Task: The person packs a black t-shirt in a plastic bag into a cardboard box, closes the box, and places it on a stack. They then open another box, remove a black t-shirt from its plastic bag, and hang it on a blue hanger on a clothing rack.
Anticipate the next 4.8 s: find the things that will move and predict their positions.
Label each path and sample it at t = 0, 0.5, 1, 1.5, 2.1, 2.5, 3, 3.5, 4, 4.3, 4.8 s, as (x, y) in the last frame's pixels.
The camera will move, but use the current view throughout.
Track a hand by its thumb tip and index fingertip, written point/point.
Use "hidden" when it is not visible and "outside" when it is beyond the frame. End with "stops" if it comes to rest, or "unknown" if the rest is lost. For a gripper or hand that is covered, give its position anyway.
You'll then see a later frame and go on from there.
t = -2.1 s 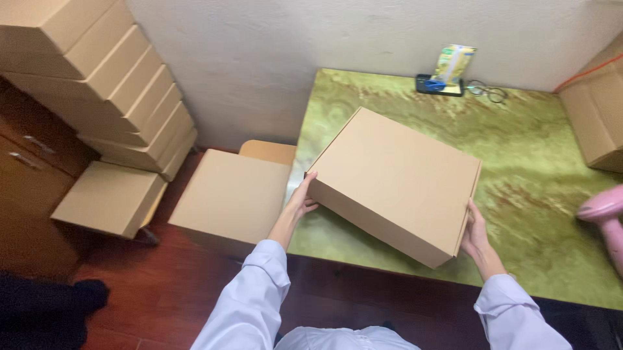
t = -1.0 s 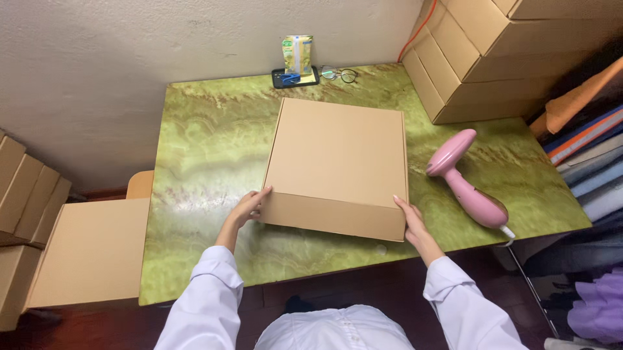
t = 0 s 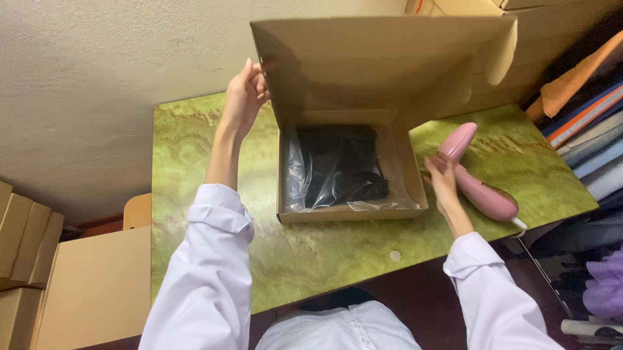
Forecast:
brown cardboard box: (350, 146) (350, 124) (349, 116) (342, 119) stops
left hand: (251, 61)/(274, 68) (263, 77)/(265, 69) (278, 108)/(274, 103) (300, 166)/(287, 159) (292, 144)/(297, 145) (297, 165)/(296, 165) (363, 144)/(359, 136) (356, 140)/(354, 145) (362, 151)/(355, 156) (366, 163)/(360, 171) (317, 171)/(294, 171)
right hand: (429, 158)/(441, 151) (416, 110)/(414, 122) (414, 94)/(411, 104) (358, 172)/(372, 153) (375, 182)/(393, 168) (382, 196)/(401, 184) (379, 143)/(385, 145) (360, 147)/(360, 134) (371, 153)/(367, 158) (371, 163)/(371, 167) (357, 159)/(355, 167)

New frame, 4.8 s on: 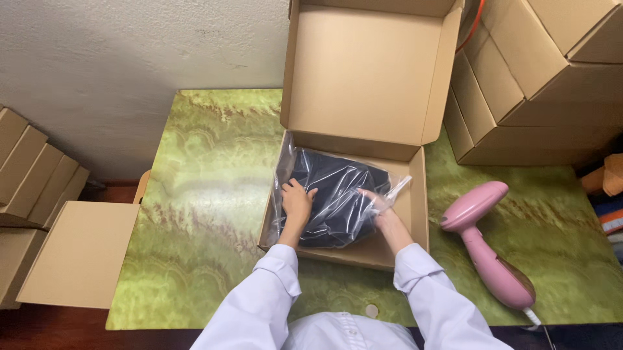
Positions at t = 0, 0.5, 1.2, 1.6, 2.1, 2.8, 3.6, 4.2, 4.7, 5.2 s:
clear plastic zip bag: (336, 196) (343, 185) (313, 179) (246, 149) (213, 141) (220, 153) (220, 162) (217, 163) (234, 186) (217, 189)
black t-shirt: (339, 197) (357, 187) (455, 173) (448, 176) (385, 194) (328, 192) (306, 199) stops
left hand: (317, 191)/(293, 185) (281, 169)/(280, 174) (258, 157)/(260, 166) (183, 145)/(192, 151) (146, 166)/(139, 165) (167, 170)/(164, 173) (171, 175)/(183, 184) (165, 186)/(170, 187) (144, 181)/(161, 188) (149, 194)/(146, 200)
right hand: (363, 189)/(361, 195) (389, 193)/(382, 187) (514, 177)/(498, 151) (479, 166)/(476, 166) (403, 188)/(401, 182) (358, 186)/(367, 190) (277, 151)/(281, 153) (299, 135)/(306, 134) (316, 188)/(321, 198) (282, 148)/(284, 146)

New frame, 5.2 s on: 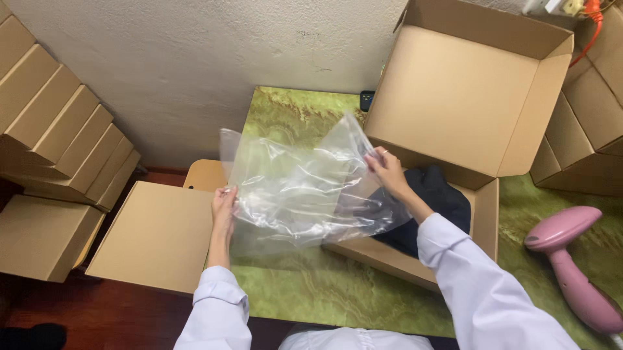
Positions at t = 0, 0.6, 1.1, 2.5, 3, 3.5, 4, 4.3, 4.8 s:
clear plastic zip bag: (310, 190) (347, 206) (340, 200) (287, 169) (291, 167) (285, 137) (293, 129) stops
left hand: (235, 187)/(231, 192) (273, 184)/(270, 183) (254, 175)/(251, 177) (305, 170)/(295, 159) (322, 197)/(311, 182) (322, 161)/(311, 150) (331, 154)/(321, 143) (341, 158)/(332, 144) (351, 164)/(344, 153)
right hand: (371, 157)/(372, 155) (425, 185)/(427, 189) (424, 173)/(422, 175) (363, 174)/(365, 165) (359, 180)/(357, 174) (361, 175)/(359, 173) (363, 174)/(360, 171) (364, 174)/(361, 171) (400, 186)/(402, 181)

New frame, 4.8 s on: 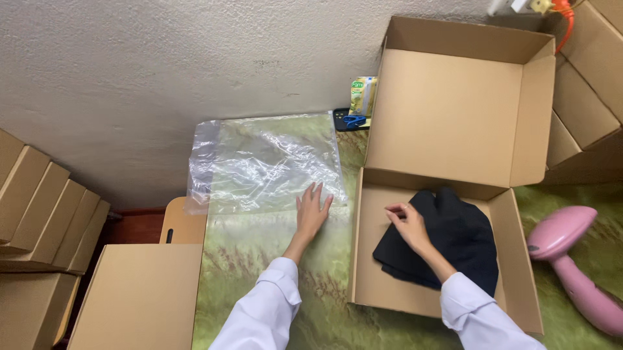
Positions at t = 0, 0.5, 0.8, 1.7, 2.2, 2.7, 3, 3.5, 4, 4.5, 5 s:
black t-shirt: (440, 240) (430, 244) (470, 232) (597, 305) outside outside outside outside outside outside outside
left hand: (333, 198)/(324, 185) (380, 225)/(375, 207) (429, 222)/(415, 210) (556, 244)/(539, 234) outside outside outside outside outside outside outside
right hand: (388, 213)/(389, 207) (436, 235)/(455, 215) (493, 244)/(487, 227) outside outside outside outside outside outside outside outside

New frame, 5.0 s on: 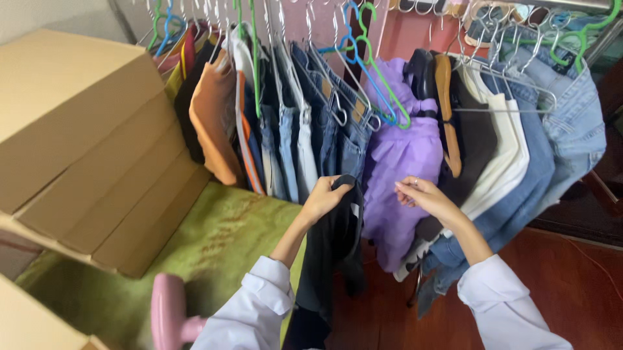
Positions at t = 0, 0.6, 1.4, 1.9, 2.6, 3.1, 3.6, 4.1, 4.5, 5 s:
black t-shirt: (331, 253) (323, 205) (325, 222) (321, 220) (322, 225) (374, 235) (430, 349) (370, 345) (360, 314) (372, 333)
blue plastic hanger: (358, 66) (357, 59) (365, 47) (355, 52) (375, 75) (398, 160) (422, 282) (428, 237) (411, 206) (419, 190)
left hand: (350, 186)/(351, 190) (334, 156)/(336, 162) (335, 166)/(337, 173) (330, 164)/(332, 172) (337, 163)/(339, 168) (396, 186)/(408, 181) (433, 281)/(438, 281) (360, 263)/(351, 271) (368, 246)/(360, 250) (359, 241)/(357, 252)
right hand: (398, 186)/(396, 192) (379, 117)/(386, 101) (386, 101)/(381, 107) (378, 82)/(372, 94) (395, 121)/(394, 126) (388, 210)/(386, 201) (420, 235)/(418, 216) (458, 191)/(458, 221) (453, 191)/(445, 219) (444, 182)/(433, 206)

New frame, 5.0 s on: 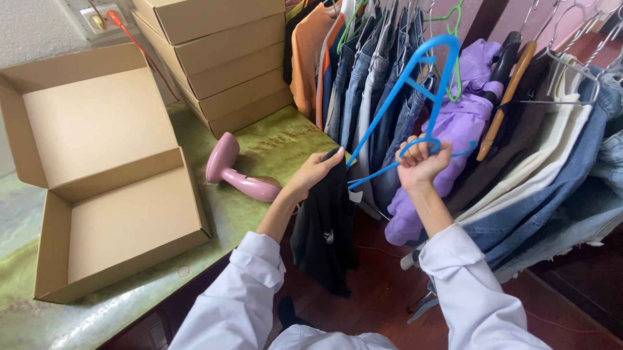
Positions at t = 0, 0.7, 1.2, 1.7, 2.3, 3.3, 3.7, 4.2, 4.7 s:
black t-shirt: (324, 224) (319, 232) (342, 218) (369, 234) (381, 217) (367, 242) (365, 240) (379, 238) (378, 243)
blue plastic hanger: (409, 126) (383, 140) (370, 168) (387, 158) (395, 150) (375, 176) (378, 181) (388, 169) (394, 175)
left hand: (347, 153)/(346, 166) (341, 155)/(340, 168) (293, 133)/(298, 143) (293, 146)/(296, 151) (304, 144)/(301, 151) (293, 151)/(285, 162) (276, 150)/(280, 158) (342, 164)/(335, 165) (360, 186)/(352, 176)
right hand: (443, 139)/(426, 159) (430, 152)/(419, 172) (412, 159)/(415, 182) (428, 137)/(438, 165) (439, 133)/(448, 160) (410, 159)/(429, 187) (402, 164)/(426, 190) (391, 155)/(402, 175) (395, 161)/(410, 182)

